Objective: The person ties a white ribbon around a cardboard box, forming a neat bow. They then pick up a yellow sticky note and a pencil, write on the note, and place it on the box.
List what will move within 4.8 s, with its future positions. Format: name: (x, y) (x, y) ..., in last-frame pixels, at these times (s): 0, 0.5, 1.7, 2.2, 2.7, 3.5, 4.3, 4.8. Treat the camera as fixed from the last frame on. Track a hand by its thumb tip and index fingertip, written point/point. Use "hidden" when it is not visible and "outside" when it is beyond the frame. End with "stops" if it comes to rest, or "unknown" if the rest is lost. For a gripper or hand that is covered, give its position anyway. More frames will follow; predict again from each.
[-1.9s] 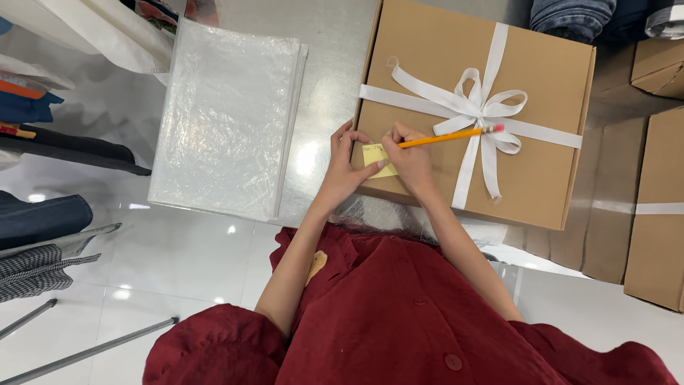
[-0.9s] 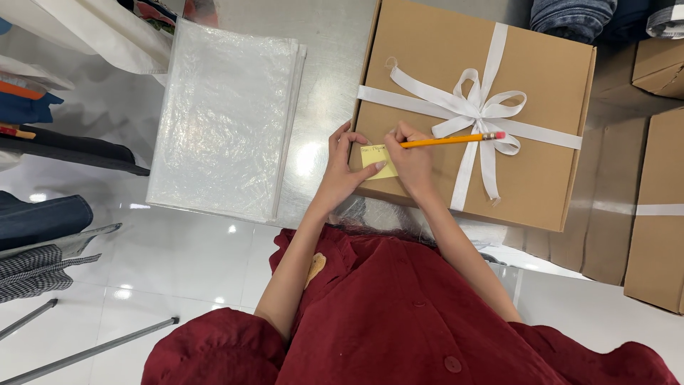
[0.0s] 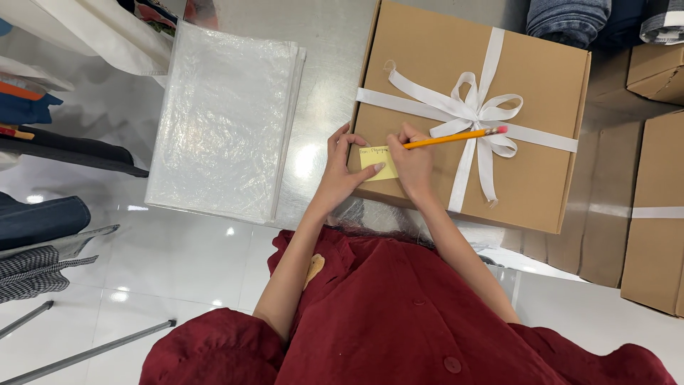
yellow pencil with pink eraser: (451, 138) (459, 143) (467, 142) (481, 139) (474, 143) (477, 144) (438, 147) (434, 145)
right hand: (395, 140)/(404, 152) (397, 135)/(406, 150) (405, 135)/(412, 149) (415, 136)/(422, 148) (411, 133)/(419, 149) (416, 139)/(423, 150) (374, 143)/(383, 157) (371, 143)/(382, 158)

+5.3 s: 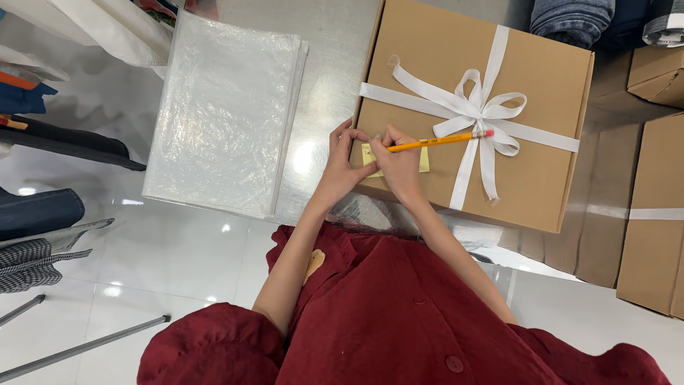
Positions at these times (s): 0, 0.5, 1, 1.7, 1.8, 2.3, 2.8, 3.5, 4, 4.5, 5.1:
yellow pencil with pink eraser: (435, 141) (441, 141) (449, 138) (450, 143) (448, 142) (450, 141) (454, 143) (458, 142) (460, 143) (472, 143) (472, 146)
right hand: (376, 139)/(384, 151) (380, 137)/(389, 151) (385, 136)/(395, 151) (387, 136)/(396, 151) (387, 139)/(397, 151) (389, 142)/(398, 153) (392, 138)/(401, 151) (396, 142)/(403, 152) (398, 141)/(406, 152) (406, 139)/(414, 151) (407, 139)/(415, 152)

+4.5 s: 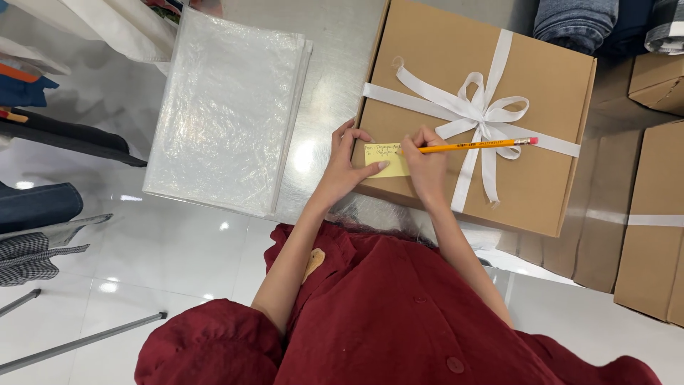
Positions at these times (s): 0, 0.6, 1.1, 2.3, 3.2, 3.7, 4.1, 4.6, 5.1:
yellow pencil with pink eraser: (473, 145) (473, 149) (473, 147) (481, 150) (475, 184) (605, 165) (624, 164) (664, 174) (661, 181)
yellow sticky note: (397, 160) (396, 160) (397, 160) (396, 159) (398, 141) (536, 105) (555, 119) (548, 132) (544, 139)
left hand: (389, 167)/(370, 142) (388, 167)/(370, 142) (388, 167)/(369, 142) (389, 166)/(370, 141) (387, 146)/(369, 141) (498, 92)/(485, 81) (533, 132)/(531, 123) (514, 137)/(511, 133) (517, 131)/(511, 128)
right hand: (407, 140)/(415, 153) (409, 141)/(417, 153) (410, 144)/(417, 155) (414, 141)/(422, 153) (440, 117)/(433, 125) (560, 116)/(588, 122) (579, 129)/(607, 138) (584, 138)/(605, 145) (580, 144)/(602, 150)

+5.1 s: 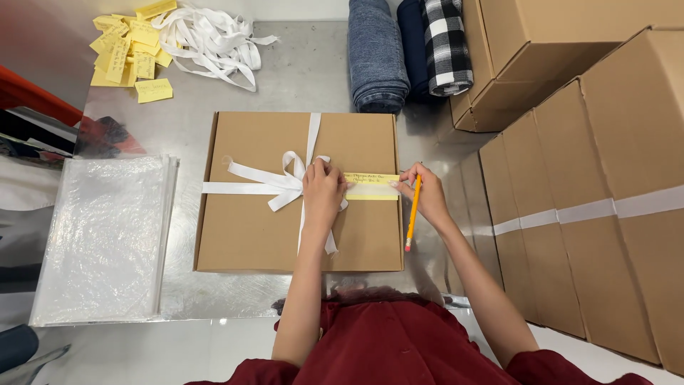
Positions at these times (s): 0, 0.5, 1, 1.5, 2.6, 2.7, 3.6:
yellow pencil with pink eraser: (414, 210) (419, 194) (417, 198) (374, 155) (109, 106) (109, 105) (62, 109)
left hand: (346, 186)/(338, 186) (345, 186)/(338, 185) (343, 184)/(339, 181) (343, 174)/(355, 184) (158, 113)/(172, 122) (157, 112)/(169, 119) (178, 200)/(211, 223)
right hand: (395, 185)/(410, 186) (394, 176)/(410, 175) (394, 179)/(411, 177) (372, 135)/(392, 130) (253, 136)/(267, 116) (254, 136)/(269, 118) (406, 190)/(416, 185)

